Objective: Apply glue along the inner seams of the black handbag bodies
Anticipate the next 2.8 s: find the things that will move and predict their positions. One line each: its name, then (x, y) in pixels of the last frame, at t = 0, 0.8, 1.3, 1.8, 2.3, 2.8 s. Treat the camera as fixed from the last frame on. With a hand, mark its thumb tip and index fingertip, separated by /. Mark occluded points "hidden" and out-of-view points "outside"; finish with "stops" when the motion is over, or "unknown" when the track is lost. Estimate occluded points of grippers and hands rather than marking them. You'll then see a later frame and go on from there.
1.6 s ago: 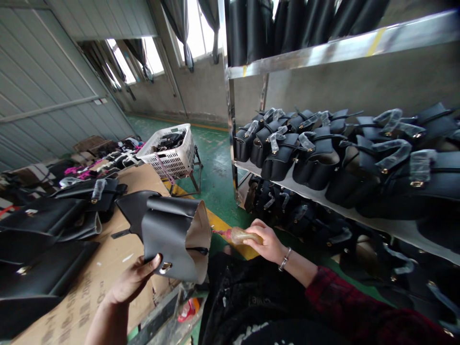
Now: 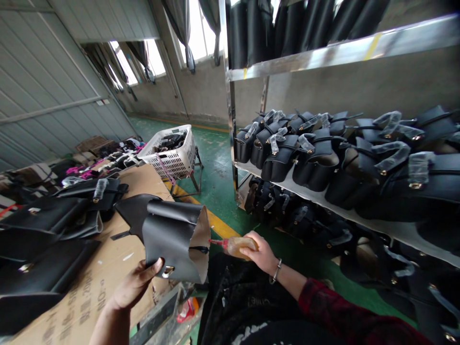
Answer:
black handbag body: (172, 239) (169, 247) stops
left hand: (162, 260)/(172, 260) (163, 272)/(172, 273) stops
right hand: (242, 248)/(244, 243) (240, 254)/(244, 246) (242, 258)/(244, 250) (241, 250)/(245, 245) (240, 247)/(245, 242) (241, 251)/(245, 245)

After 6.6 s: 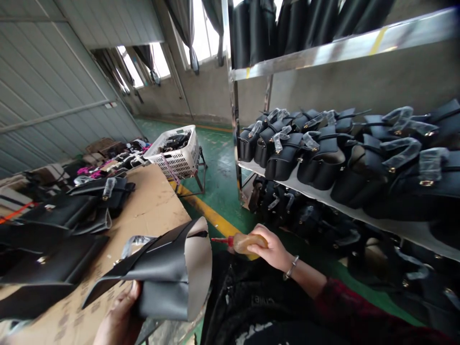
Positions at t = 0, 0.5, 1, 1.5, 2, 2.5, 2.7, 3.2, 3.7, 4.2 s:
black handbag body: (165, 271) (162, 280) (162, 283) (163, 284) (164, 285) (164, 284) (164, 286) (167, 285) (169, 284) (171, 286)
glue bottle with red nozzle: (246, 243) (239, 240) (238, 240) (242, 260) (240, 243) (244, 267) (245, 279) (245, 254) (247, 281) (249, 260)
left hand: (141, 282)/(141, 278) (143, 287)/(139, 292) (139, 291)/(139, 293) (144, 294)/(142, 294) (144, 294)/(144, 295) (143, 298)/(140, 303) (144, 300)/(138, 305) (151, 301)/(150, 304) (152, 306)/(150, 307) (156, 308)/(153, 307)
right hand: (247, 245)/(250, 240) (241, 242)/(243, 237) (241, 243)/(242, 238) (245, 262)/(246, 255) (241, 246)/(244, 240) (247, 270)/(248, 261) (249, 285)/(249, 272) (246, 257)/(251, 251) (251, 286)/(251, 273) (250, 263)/(252, 256)

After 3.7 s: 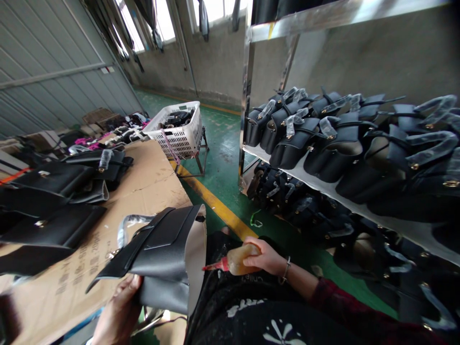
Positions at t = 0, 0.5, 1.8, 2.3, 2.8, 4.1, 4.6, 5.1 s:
black handbag body: (162, 257) (164, 259) hidden hidden hidden (175, 235) stops
glue bottle with red nozzle: (239, 260) (243, 242) (235, 253) (249, 236) (255, 239) (244, 231) (243, 255) (246, 252)
right hand: (243, 265)/(243, 253) (243, 244)/(247, 239) (241, 249)/(232, 236) (255, 234)/(248, 223) (256, 242)/(260, 236) (244, 235)/(247, 230) (246, 256)/(248, 250) (247, 255)/(249, 248)

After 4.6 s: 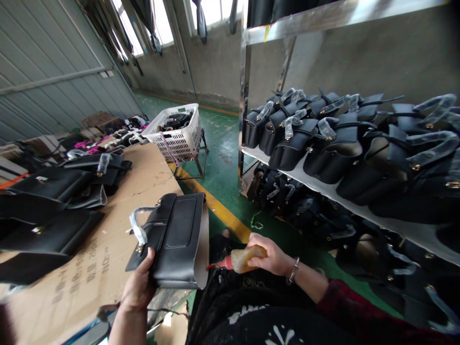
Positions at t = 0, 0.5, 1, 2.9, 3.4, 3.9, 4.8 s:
black handbag body: (174, 241) (175, 241) (174, 241) (161, 193) (163, 210) (165, 224) (167, 222)
glue bottle with red nozzle: (244, 260) (246, 256) (244, 254) (264, 248) (256, 247) (237, 220) (232, 215)
left hand: (156, 249)/(163, 248) (156, 249)/(162, 245) (158, 248)/(163, 243) (119, 212)/(109, 232) unknown
right hand: (247, 261)/(248, 255) (248, 260)/(249, 253) (246, 259)/(249, 251) (269, 245)/(262, 234) (259, 250)/(260, 242) (237, 223)/(242, 218) (233, 217)/(237, 212)

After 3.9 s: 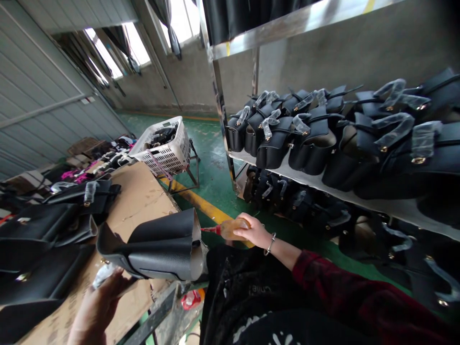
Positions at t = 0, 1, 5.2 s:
glue bottle with red nozzle: (233, 229) (228, 224) (235, 246)
right hand: (233, 232)/(237, 226) (228, 226)/(232, 220) (236, 250)/(238, 244)

